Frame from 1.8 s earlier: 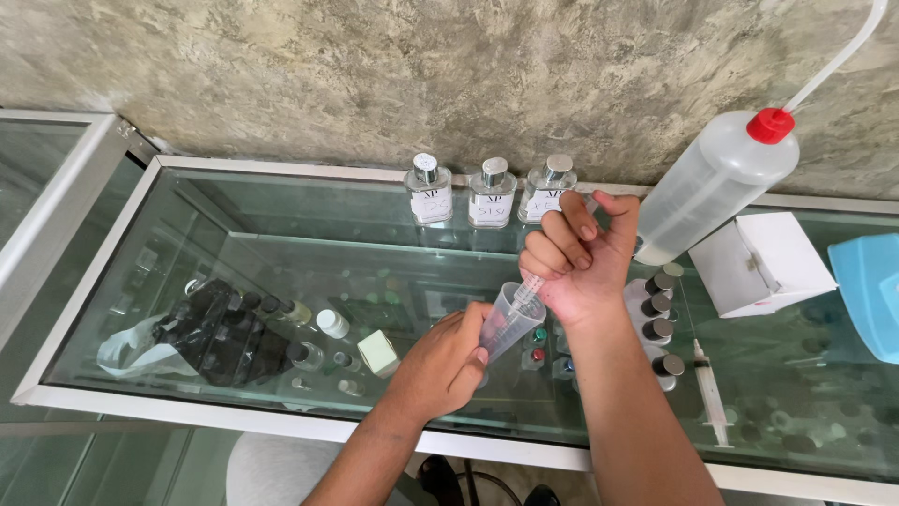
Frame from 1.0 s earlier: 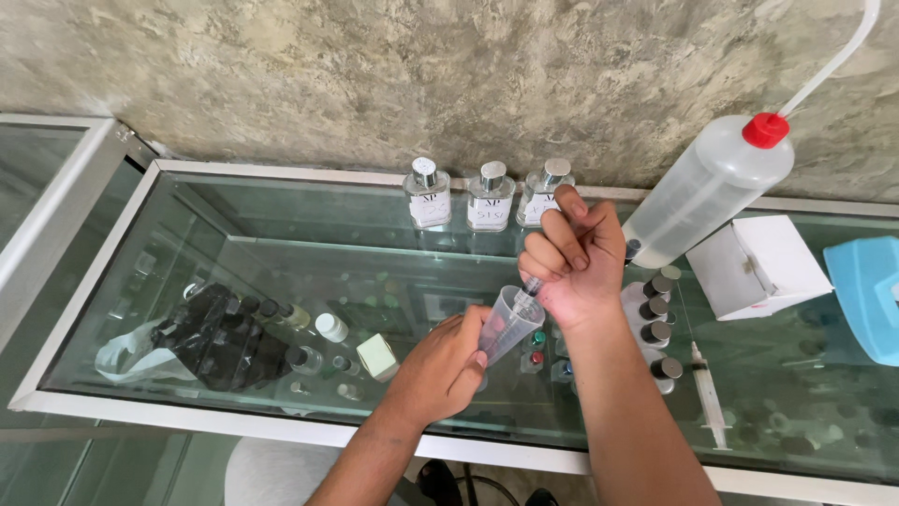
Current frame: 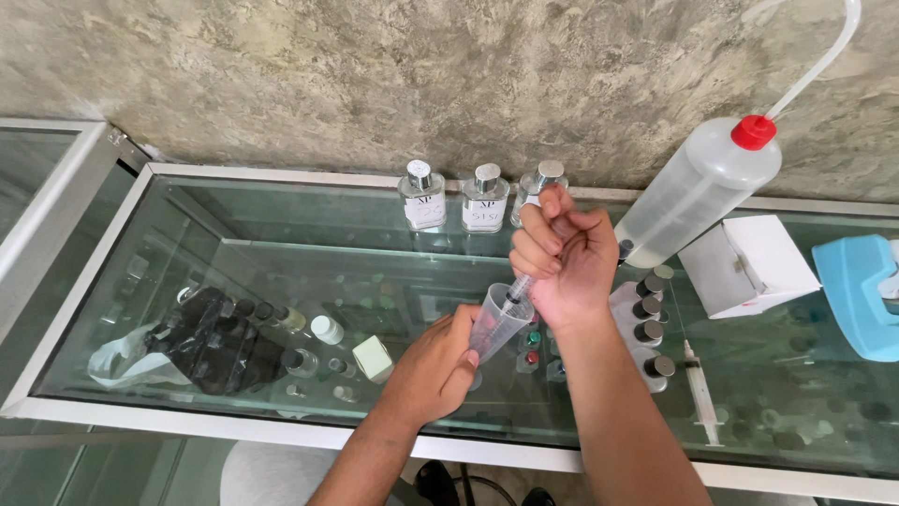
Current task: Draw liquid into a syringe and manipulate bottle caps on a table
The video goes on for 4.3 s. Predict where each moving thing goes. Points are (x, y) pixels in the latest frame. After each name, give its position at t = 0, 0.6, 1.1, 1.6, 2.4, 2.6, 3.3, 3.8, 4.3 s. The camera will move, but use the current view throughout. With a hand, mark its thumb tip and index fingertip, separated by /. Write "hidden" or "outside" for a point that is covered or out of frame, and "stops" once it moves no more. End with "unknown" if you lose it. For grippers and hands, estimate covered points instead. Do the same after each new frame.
clear plastic syringe: (535, 260) (512, 255) (519, 250) (528, 244) (535, 243) (538, 243) (545, 242) (551, 243) (552, 240)
right hand: (567, 216)/(557, 219) (534, 220)/(500, 200) (535, 215)/(531, 223) (546, 201)/(536, 203) (562, 193)/(550, 195) (568, 190)/(556, 193) (579, 184)/(564, 191) (594, 187)/(569, 211) (597, 185)/(563, 220)

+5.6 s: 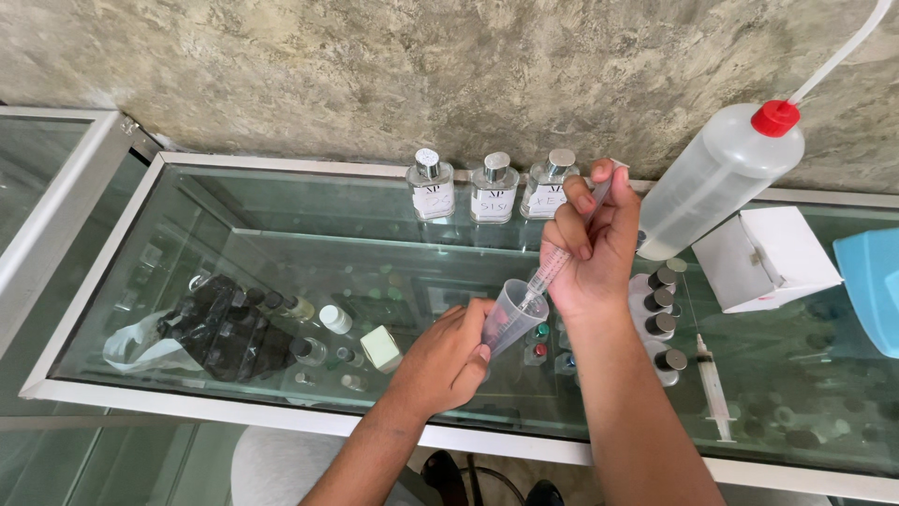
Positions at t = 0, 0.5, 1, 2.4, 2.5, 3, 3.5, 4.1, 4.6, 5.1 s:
right hand: (620, 173)/(601, 184) (628, 171)/(603, 180) (636, 171)/(578, 222) (615, 185)/(595, 210) (614, 186)/(593, 210) (612, 189)/(595, 210) (608, 194)/(596, 211) (605, 197)/(594, 210) (605, 201)/(594, 209) (603, 205)/(594, 206)

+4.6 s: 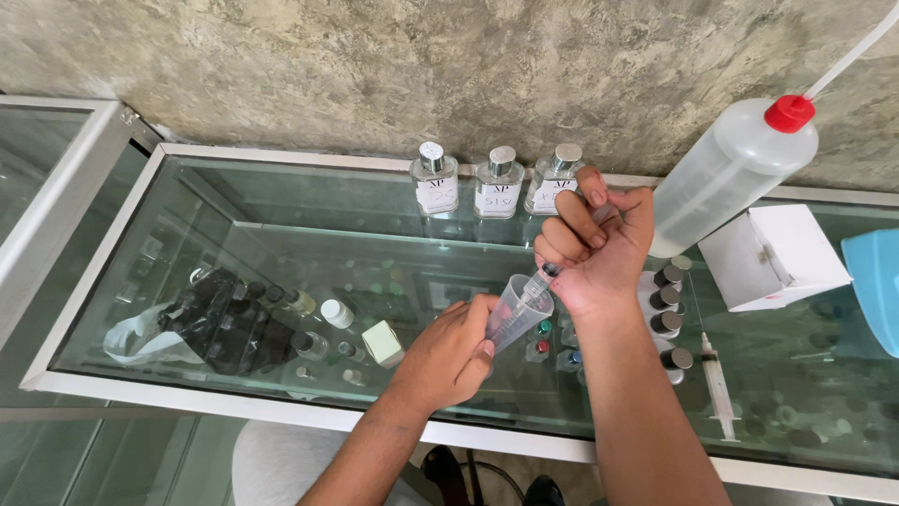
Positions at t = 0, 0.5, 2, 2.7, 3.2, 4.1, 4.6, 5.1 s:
clear plastic syringe: (566, 250) (565, 252) (563, 253) (547, 247) (538, 228) (550, 228) (551, 226) (555, 223)
right hand: (614, 197)/(602, 205) (611, 201)/(602, 201) (590, 209)/(600, 189) (585, 218)/(579, 183) (555, 189)/(522, 166) (568, 185)/(558, 188) (576, 179)/(563, 177) (584, 173)/(569, 166)

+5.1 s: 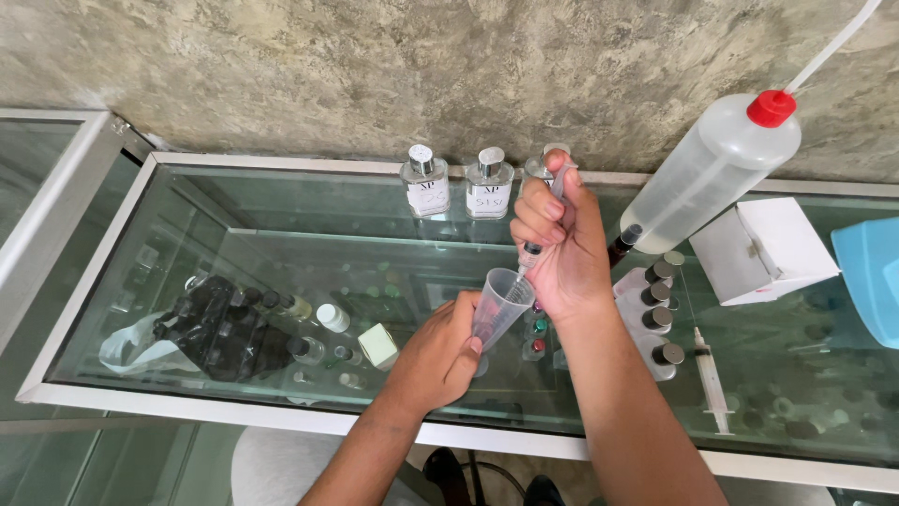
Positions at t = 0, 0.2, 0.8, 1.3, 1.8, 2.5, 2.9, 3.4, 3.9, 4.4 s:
clear plastic syringe: (542, 224) (545, 224) (555, 220) (561, 221) (566, 224) (568, 224) (566, 235) (561, 238) (557, 242) (556, 244)
right hand: (569, 173)/(554, 166) (574, 172)/(557, 161) (593, 168)/(570, 154) (604, 165)/(559, 151) (620, 167)/(556, 183) (634, 170)/(577, 239) (650, 172)/(591, 248) (639, 168)/(592, 246) (628, 175)/(592, 246) (615, 179)/(592, 242)

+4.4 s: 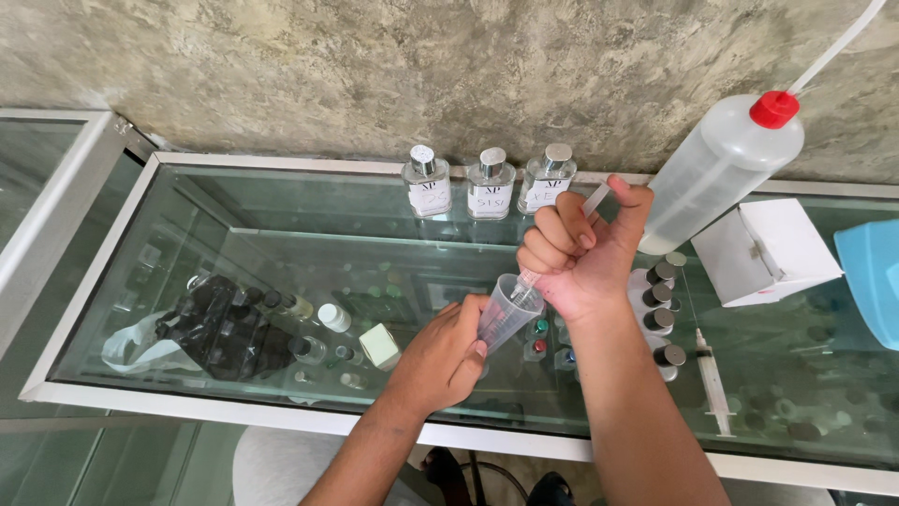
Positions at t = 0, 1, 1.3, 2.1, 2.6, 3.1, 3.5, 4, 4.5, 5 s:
clear plastic syringe: (558, 245) (553, 252) (550, 252) (541, 239) (539, 229) (541, 227) (547, 224) (555, 221) (560, 218) (563, 220)
right hand: (618, 180)/(594, 243) (595, 200)/(592, 228) (592, 205)/(588, 224) (598, 208)/(573, 204) (561, 191)/(549, 191) (567, 183)/(557, 183) (579, 178)/(565, 173) (586, 173)/(570, 164) (595, 172)/(576, 136) (604, 169)/(583, 135)

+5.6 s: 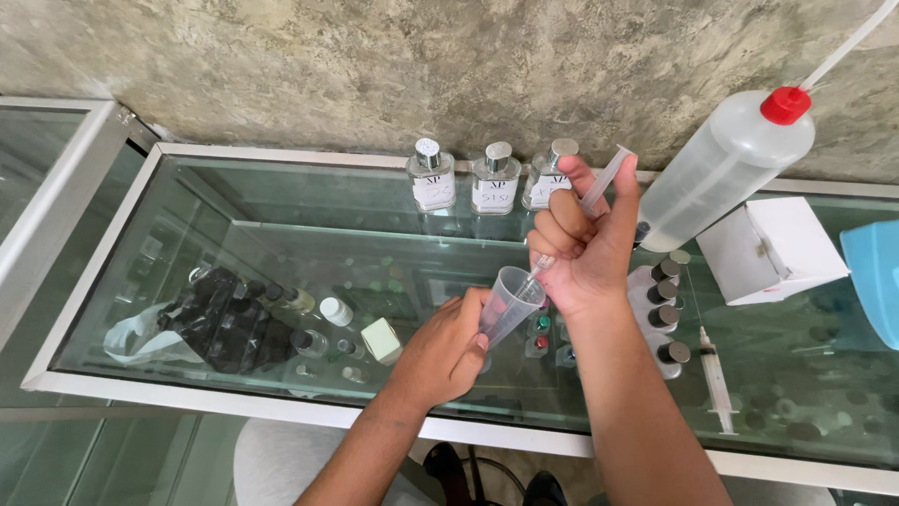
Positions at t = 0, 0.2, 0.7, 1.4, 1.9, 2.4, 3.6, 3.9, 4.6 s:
clear plastic syringe: (575, 218) (576, 219) (578, 218) (582, 209) (570, 218) (572, 229) (570, 234) (570, 240) (567, 242)
right hand: (631, 163)/(565, 162) (636, 162)/(567, 186) (640, 161)/(584, 238) (624, 171)/(569, 165) (607, 182)/(584, 173) (630, 160)/(589, 183) (657, 162)/(585, 212) (648, 163)/(593, 215) (618, 178)/(598, 197)

